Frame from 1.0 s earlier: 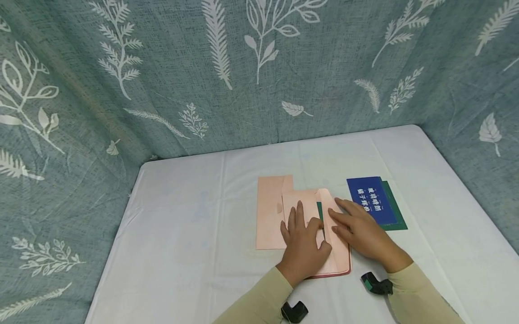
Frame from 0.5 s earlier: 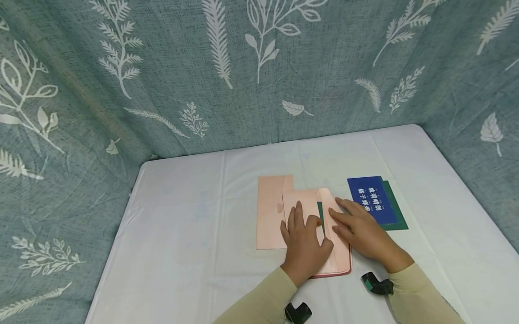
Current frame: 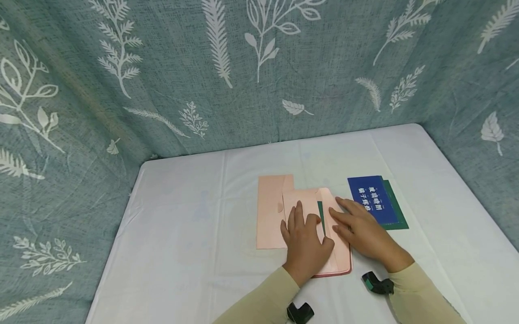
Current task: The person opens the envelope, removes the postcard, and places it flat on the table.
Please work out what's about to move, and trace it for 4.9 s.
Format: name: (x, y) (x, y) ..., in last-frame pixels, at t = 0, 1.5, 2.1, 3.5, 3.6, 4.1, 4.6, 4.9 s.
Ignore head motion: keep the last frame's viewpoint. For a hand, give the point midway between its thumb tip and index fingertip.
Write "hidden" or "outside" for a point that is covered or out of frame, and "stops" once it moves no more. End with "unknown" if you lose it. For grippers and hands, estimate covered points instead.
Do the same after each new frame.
right hand: (320, 216) (316, 218) (311, 214) (309, 220) (310, 220) (315, 218) (320, 214) (322, 211)

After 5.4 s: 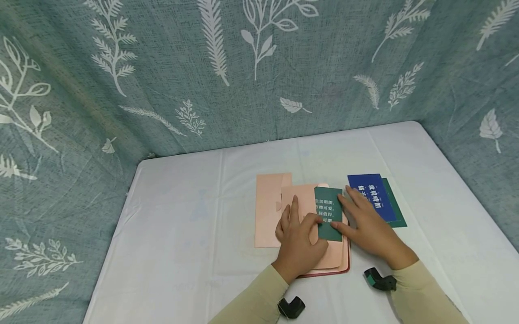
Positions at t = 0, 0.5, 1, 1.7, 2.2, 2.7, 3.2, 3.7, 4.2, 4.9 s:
green postcard with white text: (327, 213) (328, 211) (329, 211) (331, 210) (337, 208) (344, 204) (353, 200) (363, 197) (374, 195) (372, 200)
right hand: (323, 208) (330, 197) (334, 197) (335, 198) (340, 195) (347, 191) (356, 187) (369, 186) (382, 186) (344, 191)

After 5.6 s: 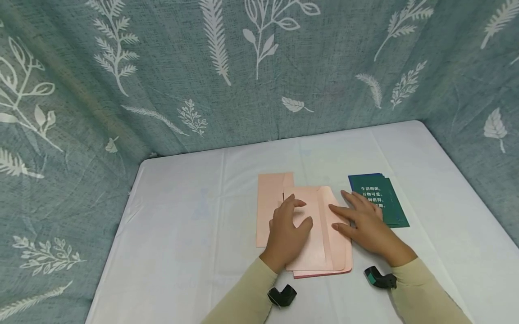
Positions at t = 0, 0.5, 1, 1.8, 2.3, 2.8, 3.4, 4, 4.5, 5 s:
pink envelope: (274, 207) (274, 207) (277, 210) (278, 209) (277, 206) (261, 196) (255, 193) (285, 206) (303, 221) (304, 226)
left hand: (296, 209) (249, 186) (244, 188) (254, 198) (251, 196) (235, 189) (228, 188) (258, 202) (276, 217) (274, 223)

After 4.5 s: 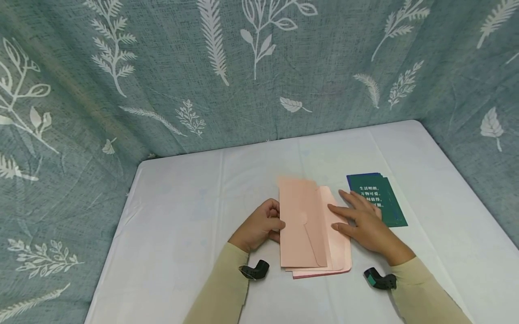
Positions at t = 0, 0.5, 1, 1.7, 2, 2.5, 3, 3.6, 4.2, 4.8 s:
left hand: (274, 217) (273, 223) (275, 213) (298, 224) (296, 224) unknown

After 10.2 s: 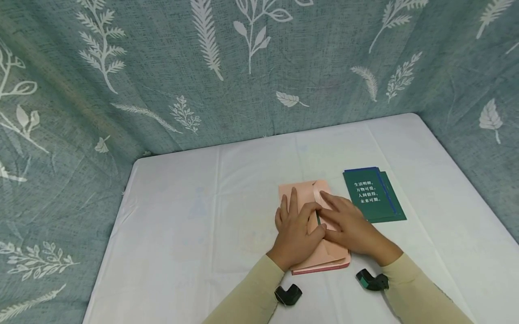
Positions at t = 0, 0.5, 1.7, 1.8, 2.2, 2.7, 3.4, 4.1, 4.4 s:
green postcard with white text: (318, 217) (318, 216) (320, 210) (321, 210) (322, 209) (325, 207) (328, 206) (331, 204) (332, 205)
right hand: (305, 217) (305, 217) (308, 216) (309, 215) (313, 213) (317, 211) (321, 207) (325, 205) (327, 205)

